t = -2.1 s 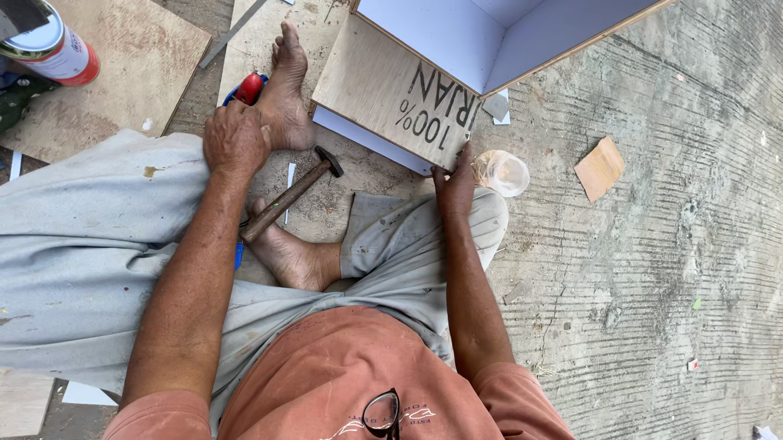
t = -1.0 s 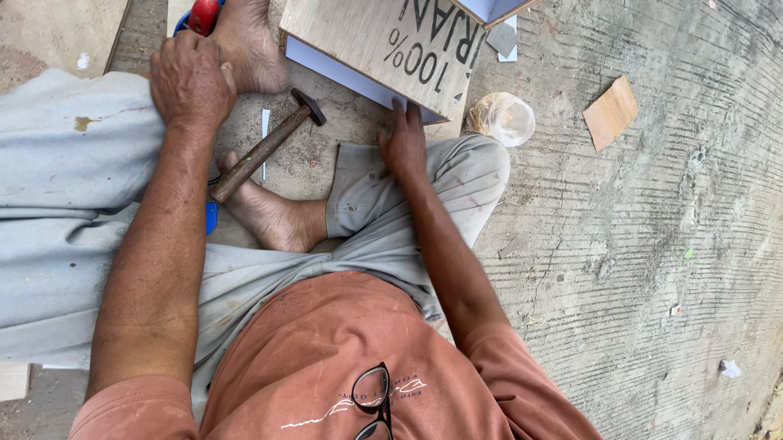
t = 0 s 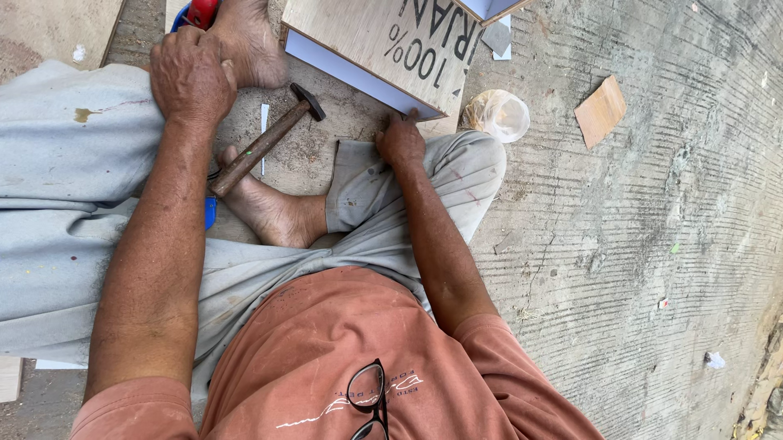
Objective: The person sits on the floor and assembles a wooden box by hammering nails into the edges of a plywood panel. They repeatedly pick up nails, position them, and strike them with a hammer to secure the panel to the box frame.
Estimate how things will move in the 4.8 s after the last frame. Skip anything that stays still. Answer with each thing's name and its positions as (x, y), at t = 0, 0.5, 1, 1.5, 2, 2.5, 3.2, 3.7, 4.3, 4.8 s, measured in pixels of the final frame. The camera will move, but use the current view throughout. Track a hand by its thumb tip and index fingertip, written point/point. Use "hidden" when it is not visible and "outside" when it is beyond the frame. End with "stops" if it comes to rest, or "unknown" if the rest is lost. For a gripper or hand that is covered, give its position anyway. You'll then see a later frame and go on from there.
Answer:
left hand: (236, 54)/(217, 32) (236, 56)/(218, 32) (237, 56)/(221, 31) (236, 58)/(221, 35) (234, 62)/(219, 41) (236, 61)/(218, 38) (236, 59)/(220, 30) (220, 49)/(215, 34) (223, 64)/(212, 32) (242, 57)/(230, 31)
right hand: (375, 130)/(391, 104) (375, 129)/(390, 114) (376, 123)/(392, 108) (367, 116)/(391, 82) (365, 96)/(406, 79) (360, 111)/(392, 82) (342, 151)/(348, 123) (318, 173)/(311, 147) (323, 173)/(314, 149) (320, 183)/(313, 157)

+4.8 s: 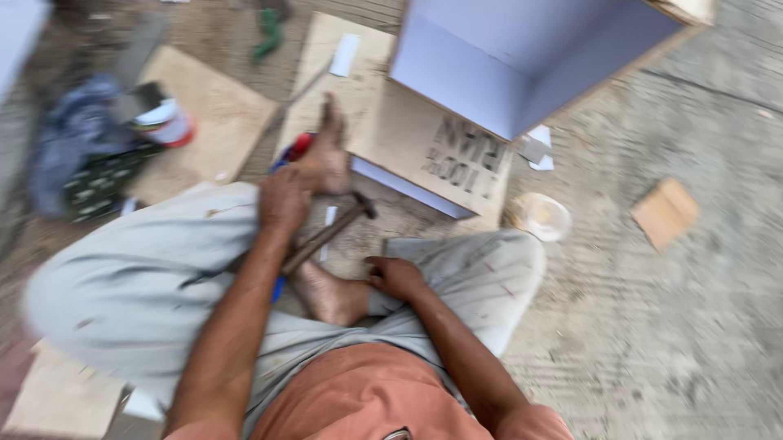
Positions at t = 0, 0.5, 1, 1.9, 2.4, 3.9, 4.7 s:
left hand: (312, 180)/(307, 163) (313, 192)/(305, 165) (319, 183)/(310, 164) (411, 65)/(409, 57) (404, 63)/(403, 55) stops
right hand: (367, 279)/(364, 256) (364, 291)/(363, 263) (483, 204)/(493, 194) (511, 140)/(522, 134) (512, 140)/(513, 141) stops

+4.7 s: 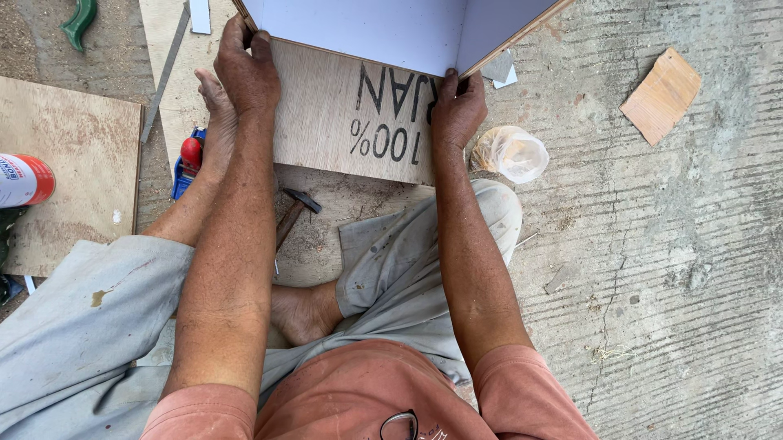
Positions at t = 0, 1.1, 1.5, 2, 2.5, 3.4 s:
plywood box with white lining: (361, 56) (360, 57) (360, 58) (365, 56) (362, 59) (306, 67)
left hand: (263, 6)/outside (263, 10)/(263, 1) (267, 12)/(265, 4) outside/(276, 13) outside (261, 22)/(248, 14)
right hand: (455, 65)/(456, 67) (454, 69)/(457, 66) (453, 69)/(458, 64) (454, 69)/(459, 66) (445, 74)/(452, 71) outside

